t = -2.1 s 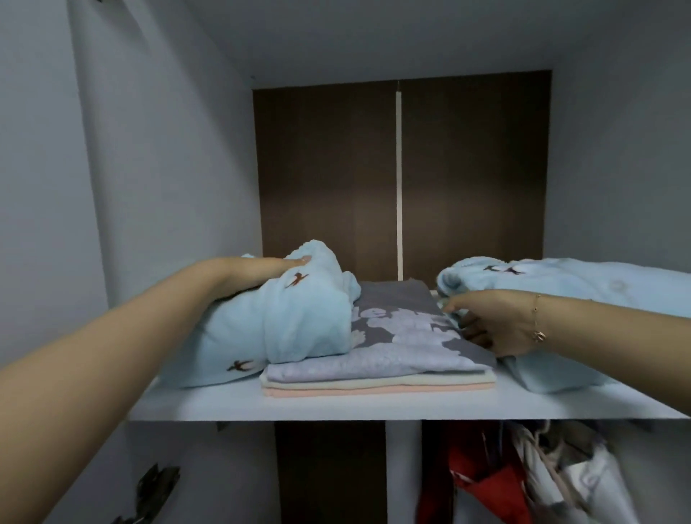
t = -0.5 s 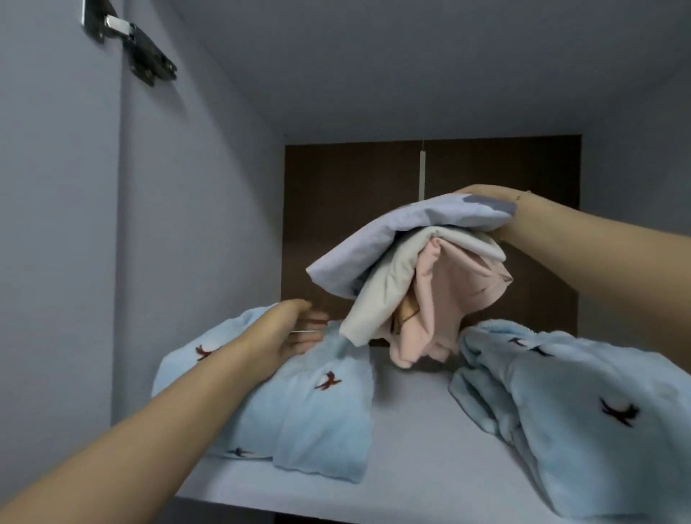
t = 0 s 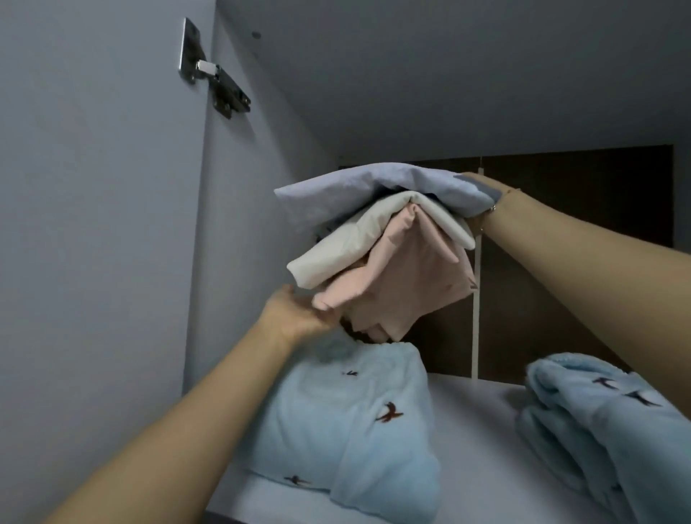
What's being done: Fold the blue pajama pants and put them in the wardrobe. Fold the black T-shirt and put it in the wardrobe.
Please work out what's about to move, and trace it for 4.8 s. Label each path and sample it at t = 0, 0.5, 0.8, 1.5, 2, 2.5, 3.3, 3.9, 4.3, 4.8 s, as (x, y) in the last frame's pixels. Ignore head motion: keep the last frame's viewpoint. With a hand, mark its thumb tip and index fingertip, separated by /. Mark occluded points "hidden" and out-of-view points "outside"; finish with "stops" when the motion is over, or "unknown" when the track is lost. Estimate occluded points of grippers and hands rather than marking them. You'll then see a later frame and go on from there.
stack of folded lilac, cream and pink clothes: hidden (362, 298) (340, 390) (372, 380) (366, 391) outside hidden hidden hidden hidden

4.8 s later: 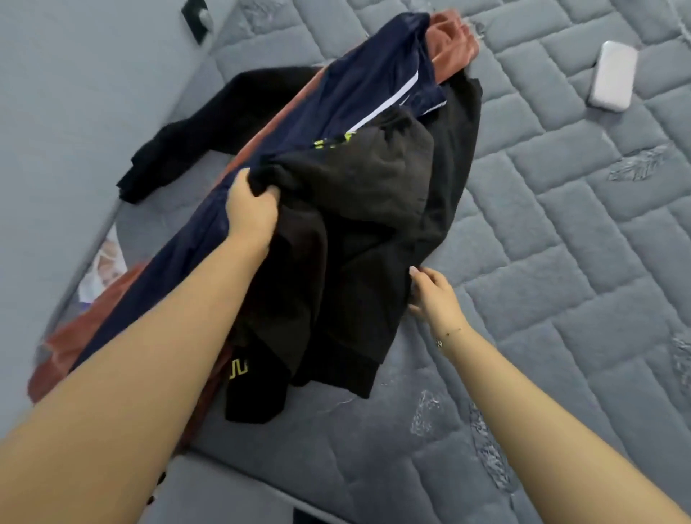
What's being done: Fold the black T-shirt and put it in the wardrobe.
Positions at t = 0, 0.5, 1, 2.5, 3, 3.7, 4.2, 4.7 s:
black hoodie with yellow lettering: (313, 216) (366, 325) stops
black sweatshirt with colorful bear print: (378, 276) (400, 277) (445, 359) (531, 427) (598, 489) (612, 479) (610, 513) outside
left hand: (273, 189)/(270, 175) (376, 277)/(375, 238) (493, 322)/(461, 281) (601, 332)/(578, 282) (663, 444)/(651, 433) outside outside outside
right hand: (411, 268)/(412, 270) (452, 299)/(455, 288) (529, 455)/(524, 434) (662, 385)/(666, 373) outside outside outside outside

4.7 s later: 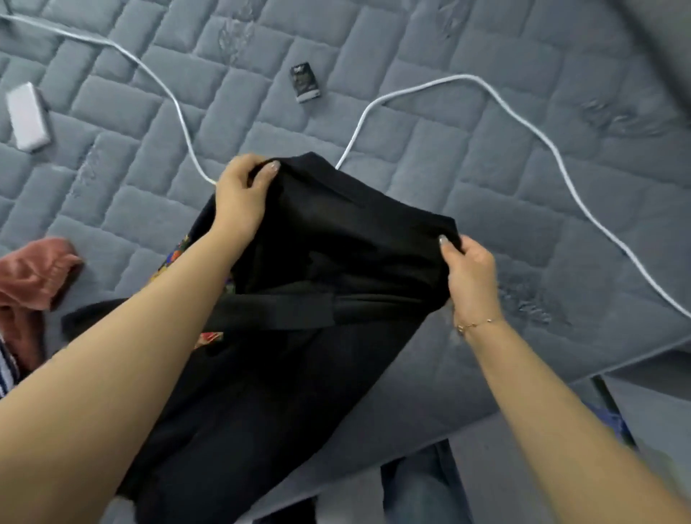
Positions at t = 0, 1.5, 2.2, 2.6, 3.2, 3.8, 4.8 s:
black sweatshirt with colorful bear print: (292, 324) (440, 273) (446, 281) (459, 281) (440, 299) (392, 357) (310, 298)
left hand: (272, 166)/(274, 174) (484, 367)/(471, 356) (414, 426)/(423, 432) (450, 346)/(381, 377) (400, 479)/(388, 473) (344, 483)/(357, 470) (282, 461)/(289, 456)
right hand: (440, 237)/(426, 242) (583, 342)/(555, 320) (616, 376)/(558, 368) (565, 402)/(525, 373) (477, 373)/(454, 370) (254, 315)/(256, 300) (324, 386)/(310, 376)

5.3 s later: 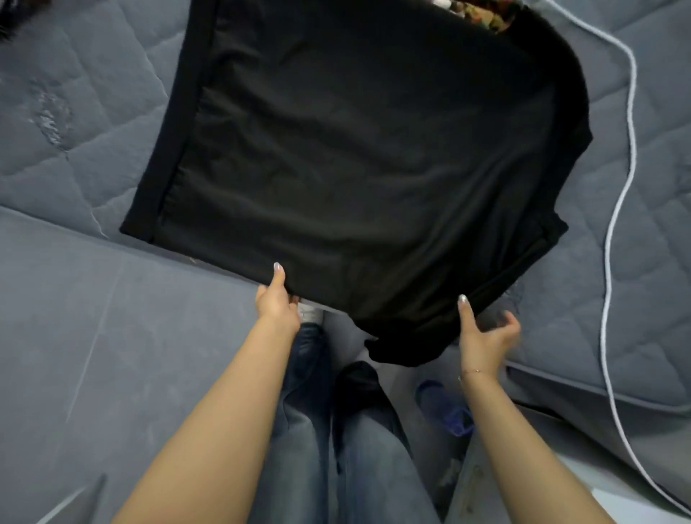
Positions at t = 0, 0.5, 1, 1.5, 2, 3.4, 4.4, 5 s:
black sweatshirt with colorful bear print: (367, 162) (371, 166) (371, 169) (378, 98) (377, 98) (382, 102) (392, 94) (370, 80)
left hand: (284, 262)/(285, 267) (286, 267)/(292, 268) (254, 264)/(225, 261) (255, 129)/(194, 109) (357, 194)/(361, 164) (371, 255)/(394, 297) (197, 115)/(211, 127) (194, 133)/(138, 117)
right hand: (462, 300)/(501, 312) (519, 364)/(517, 353) (454, 380)/(449, 376) (559, 199)/(555, 195) (545, 226)/(562, 221) (486, 161)/(493, 168) (451, 169)/(446, 188) (435, 219)/(438, 217)

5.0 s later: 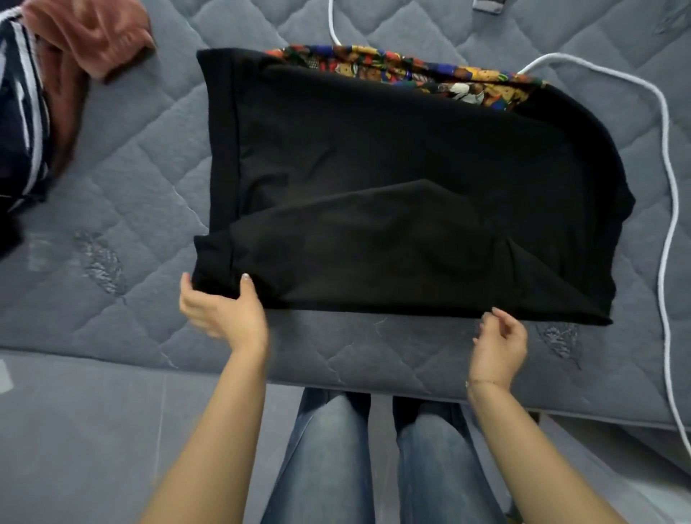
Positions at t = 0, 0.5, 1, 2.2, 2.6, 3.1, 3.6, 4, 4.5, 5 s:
black sweatshirt with colorful bear print: (405, 194) (401, 195) (424, 187) (411, 195) (416, 202) (424, 198) (434, 210) (433, 225) (410, 224) (438, 223)
left hand: (245, 276)/(192, 274) (344, 257)/(339, 222) (377, 121)/(370, 96) (305, 194)/(311, 174) (317, 253)/(321, 212) (388, 83)/(399, 98) (436, 211)/(444, 204) (426, 248)/(401, 232) (502, 204)/(501, 169) (500, 290)/(522, 214)
right hand: (491, 314)/(492, 308) (444, 262)/(454, 227) (504, 144)/(501, 119) (459, 155)/(457, 138) (478, 234)/(464, 199) (519, 83)/(530, 50) (615, 162)/(615, 170) (599, 207)/(601, 189) (603, 171)/(613, 156) (592, 222)/(582, 230)

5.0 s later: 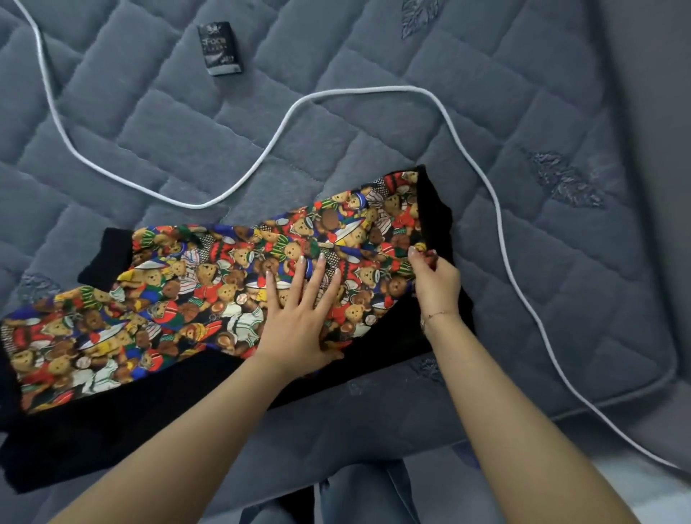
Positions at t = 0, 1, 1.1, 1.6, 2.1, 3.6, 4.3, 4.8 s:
black sweatshirt with colorful bear print: (248, 313) (248, 315) (248, 314) (232, 326) (238, 324) (208, 339) (342, 328) (368, 304)
left hand: (348, 351)/(335, 269) (324, 269)/(317, 234) (327, 268)/(320, 234) (229, 292)/(194, 283) (102, 367)/(80, 333) (12, 383)/(36, 373) (378, 268)/(342, 234) (389, 198)/(372, 171)
right hand: (410, 248)/(405, 258) (366, 250)/(374, 208) (380, 244)/(395, 203) (353, 301)/(359, 280) (319, 236)/(334, 224) (169, 400)/(135, 364) (465, 357)/(431, 332) (446, 327)/(441, 325)

